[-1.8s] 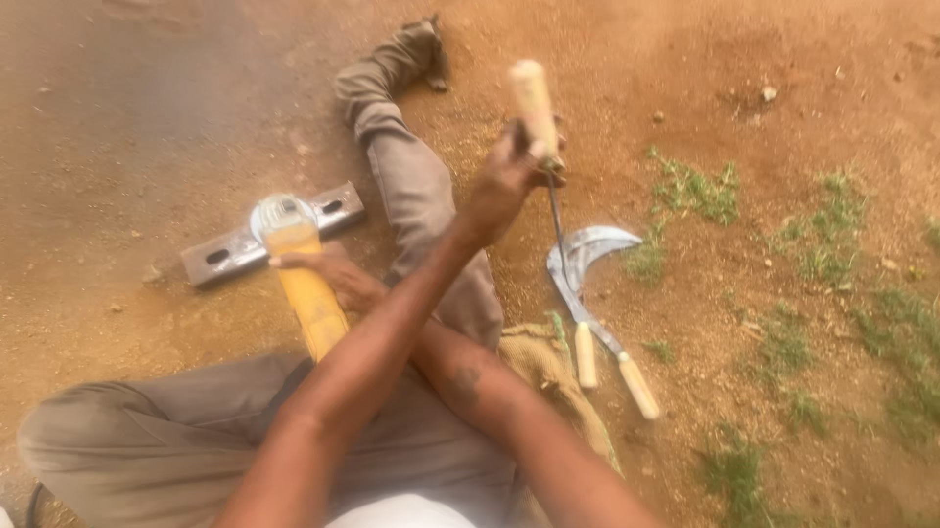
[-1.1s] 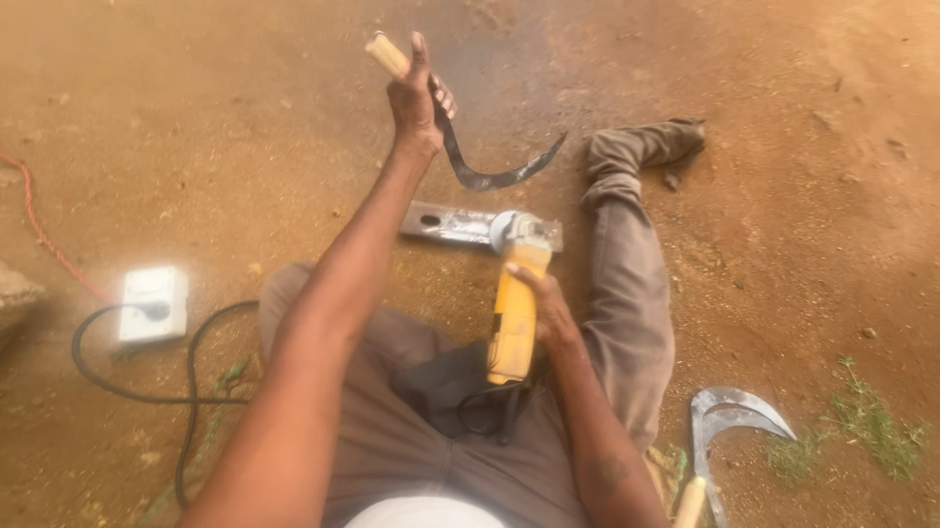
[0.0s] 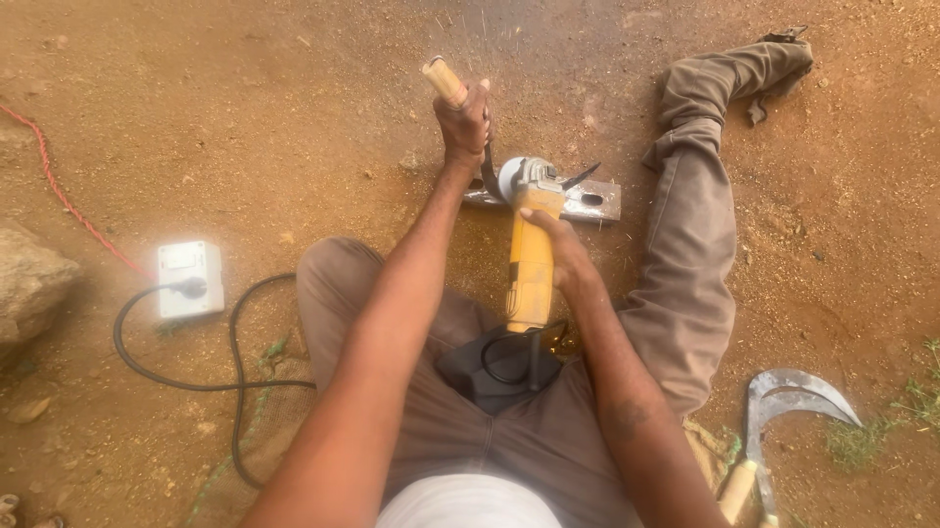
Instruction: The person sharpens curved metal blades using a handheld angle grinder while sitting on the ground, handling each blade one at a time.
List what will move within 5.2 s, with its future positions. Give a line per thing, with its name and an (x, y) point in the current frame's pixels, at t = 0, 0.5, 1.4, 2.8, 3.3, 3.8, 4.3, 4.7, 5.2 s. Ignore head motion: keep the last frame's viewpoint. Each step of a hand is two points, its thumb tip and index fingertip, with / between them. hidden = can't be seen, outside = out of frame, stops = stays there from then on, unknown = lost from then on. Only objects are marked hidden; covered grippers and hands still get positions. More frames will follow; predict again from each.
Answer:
yellow angle grinder: (533, 245) (536, 244) (570, 250) (584, 242) (596, 244) (607, 253) (597, 259) (557, 257) (547, 233)
curved sickle with wooden handle: (488, 167) (492, 166) (511, 167) (540, 176) (543, 178) (541, 185) (477, 239) (488, 224) (503, 206)
left hand: (484, 82)/(483, 98) (493, 81)/(493, 98) (535, 78)/(532, 97) (604, 62)/(603, 73) (624, 59)/(623, 42) (607, 84)/(609, 84) (479, 291)/(497, 280) (501, 251)/(505, 267) (511, 249)/(518, 249)
right hand: (525, 213)/(524, 215) (527, 214)/(527, 217) (556, 222)/(560, 225) (578, 212)/(577, 215) (590, 212)/(593, 220) (601, 222)/(601, 226) (592, 234)/(588, 227) (539, 235)/(547, 221) (524, 221)/(538, 213)

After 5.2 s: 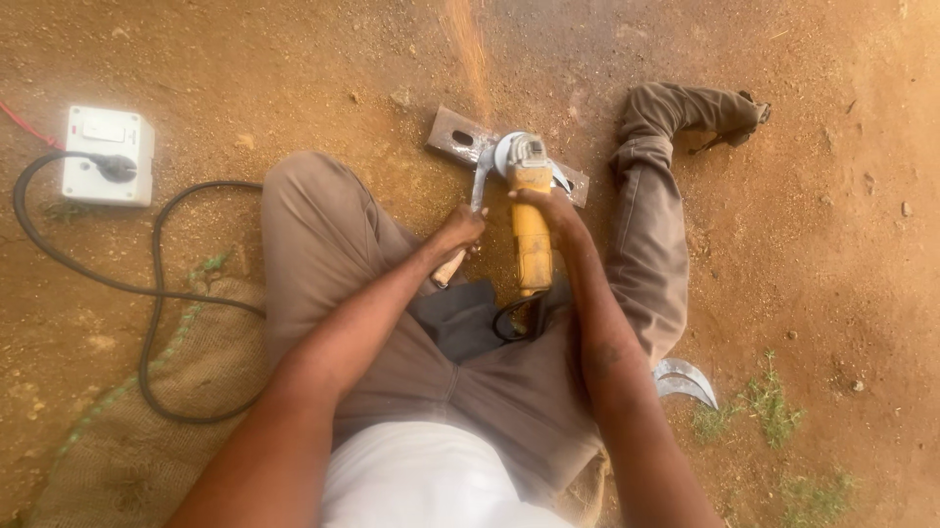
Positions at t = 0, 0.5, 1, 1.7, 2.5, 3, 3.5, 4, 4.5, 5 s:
yellow angle grinder: (530, 211) (534, 204) (521, 213) (562, 208) (575, 212) (577, 214) (571, 208) (574, 219) (608, 230) (613, 232)
curved sickle with wooden handle: (480, 176) (480, 178) (482, 178) (494, 183) (506, 190) (504, 187) (503, 181) (497, 189) (480, 185) (473, 183)
left hand: (479, 220)/(482, 222) (482, 221)/(485, 222) (483, 225)/(486, 230) (505, 233)/(505, 244) (518, 240)/(515, 245) (518, 238)/(517, 248) (517, 237)/(517, 248) (511, 238)/(508, 250) (476, 239)/(480, 214) (511, 265)/(510, 254)
right hand: (517, 194)/(522, 191) (513, 191)/(519, 191) (508, 202)/(515, 198) (549, 184)/(553, 186) (559, 188)/(567, 193) (568, 189)/(572, 195) (567, 186)/(569, 193) (569, 190)/(570, 196) (614, 203)/(608, 202) (625, 210)/(615, 205)

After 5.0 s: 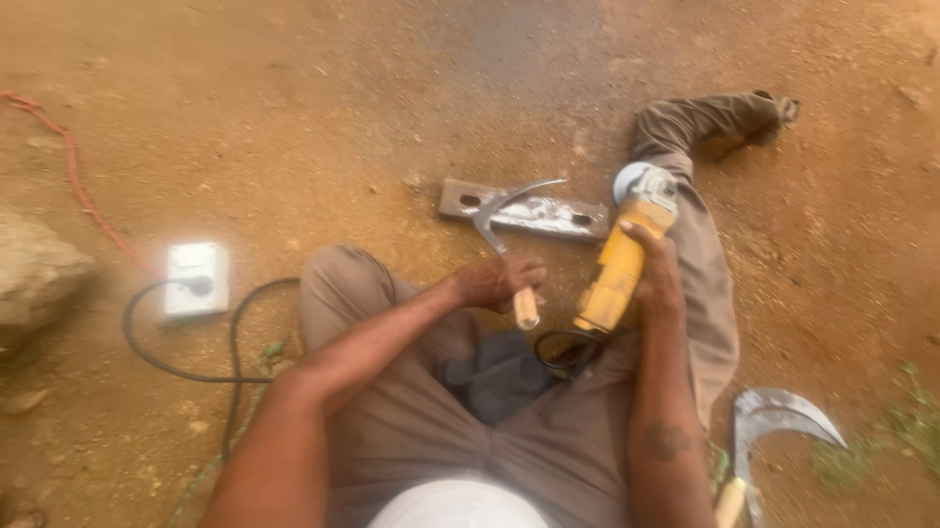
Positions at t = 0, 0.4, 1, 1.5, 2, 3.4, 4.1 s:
yellow angle grinder: (626, 251) (639, 215) (587, 212) (565, 249) (601, 243) (567, 239) (571, 232)
curved sickle with wooden handle: (486, 230) (483, 232) (448, 207) (452, 220) (446, 191) (449, 205) (448, 206)
left hand: (535, 298)/(532, 288) (460, 142)/(464, 166) (422, 115)/(426, 125) (436, 136)/(435, 142) (440, 113)/(436, 125) (426, 131)/(427, 135) (427, 130)/(428, 134)
right hand: (629, 228)/(626, 224) (516, 73)/(516, 83) (574, 186)/(577, 188) (555, 223)/(561, 225) (606, 205)/(587, 216) (550, 224)/(555, 225) (558, 214)/(563, 218)

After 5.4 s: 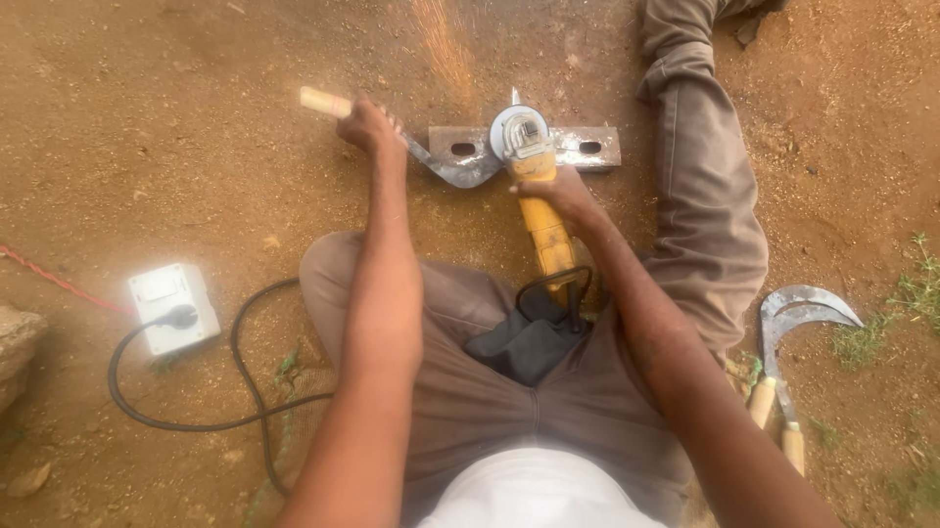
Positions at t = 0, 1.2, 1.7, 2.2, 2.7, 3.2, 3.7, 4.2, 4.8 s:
yellow angle grinder: (538, 198) (538, 204) (538, 205) (526, 220) (525, 226) (530, 220) (526, 218) (521, 219) (539, 198)
curved sickle with wooden handle: (435, 164) (449, 170) (459, 175) (460, 184) (456, 187) (455, 183) (453, 182) (453, 182) (456, 175)
left hand: (360, 89)/(368, 96) (366, 127)/(373, 129) (370, 150)/(376, 151) (375, 172)/(385, 178) (374, 177)/(383, 184) (372, 174)/(383, 182) (373, 171)/(380, 178) (373, 170)/(382, 177) (363, 161)/(374, 167)
right hand: (518, 192)/(523, 182) (515, 200)/(521, 190) (514, 200)/(521, 193) (504, 219)/(509, 212) (503, 224)/(509, 216) (507, 220)/(513, 211) (503, 216)/(509, 209) (499, 217)/(505, 209) (517, 192)/(522, 181)

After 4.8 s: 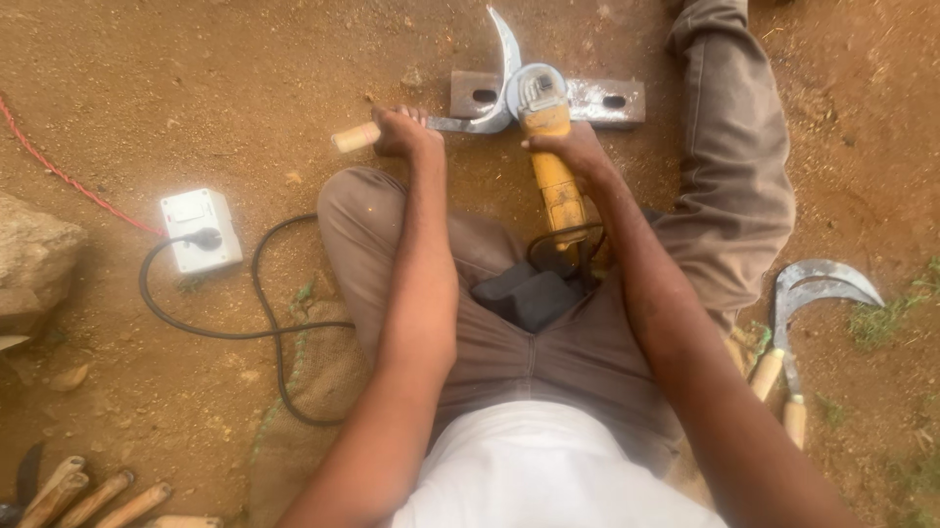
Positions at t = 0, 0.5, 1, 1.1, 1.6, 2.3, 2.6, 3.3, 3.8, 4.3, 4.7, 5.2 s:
yellow angle grinder: (551, 155) (584, 141) (515, 149) (520, 153) (529, 156) (546, 151) (568, 147) (591, 148) (635, 159) (568, 180) (531, 192) (528, 180)
curved sickle with wooden handle: (470, 126) (452, 87) (445, 66) (446, 72) (448, 78) (441, 83) (455, 84) (473, 89) (497, 111) (465, 163) (467, 160) (468, 150)
left hand: (380, 104)/(389, 110) outside outside outside outside outside outside outside (519, 16)/(520, 15) (453, 189)/(446, 181) (482, 190)/(489, 188) (488, 185)/(493, 182)
right hand: (529, 147)/(536, 138) (573, 116)/(571, 109) (500, 119)/(502, 123) (504, 124)/(506, 128) (510, 133)/(516, 135) (526, 131)/(531, 128) (551, 118)/(556, 120) (575, 118)/(578, 121) (629, 126)/(627, 127) (551, 154)/(551, 141) (510, 179)/(514, 171) (507, 163)/(511, 156)

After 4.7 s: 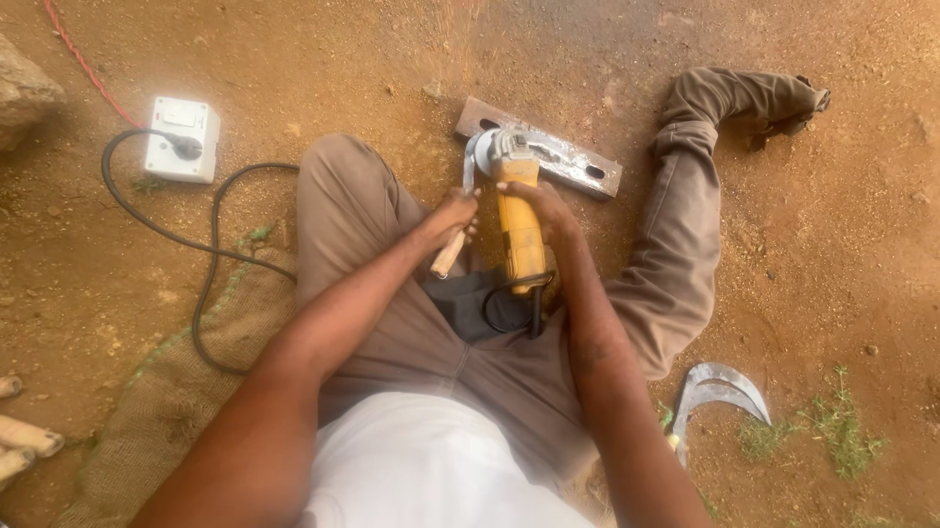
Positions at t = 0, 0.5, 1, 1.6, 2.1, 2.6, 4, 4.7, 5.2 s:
yellow angle grinder: (517, 210) (517, 199) (527, 196) (539, 201) (556, 214) (580, 213) (564, 193) (615, 257) (661, 315)
curved sickle with wooden handle: (468, 169) (471, 161) (468, 155) (467, 157) (464, 154) (445, 100) (409, 28) outside hidden
left hand: (473, 198)/(478, 201) (479, 197)/(483, 197) (477, 191)/(482, 195) (480, 196)/(481, 198) (474, 198)/(477, 199) (473, 113)/(476, 139) (456, 44)/(460, 54) outside (297, 217)/(298, 211)
right hand: (504, 191)/(506, 189) (506, 175)/(508, 176) (519, 168)/(521, 175) (533, 174)/(538, 182) (552, 185)/(553, 192) (583, 184)/(577, 188) (562, 163)/(560, 168) (462, 166)/(459, 161) (455, 164)/(452, 153)

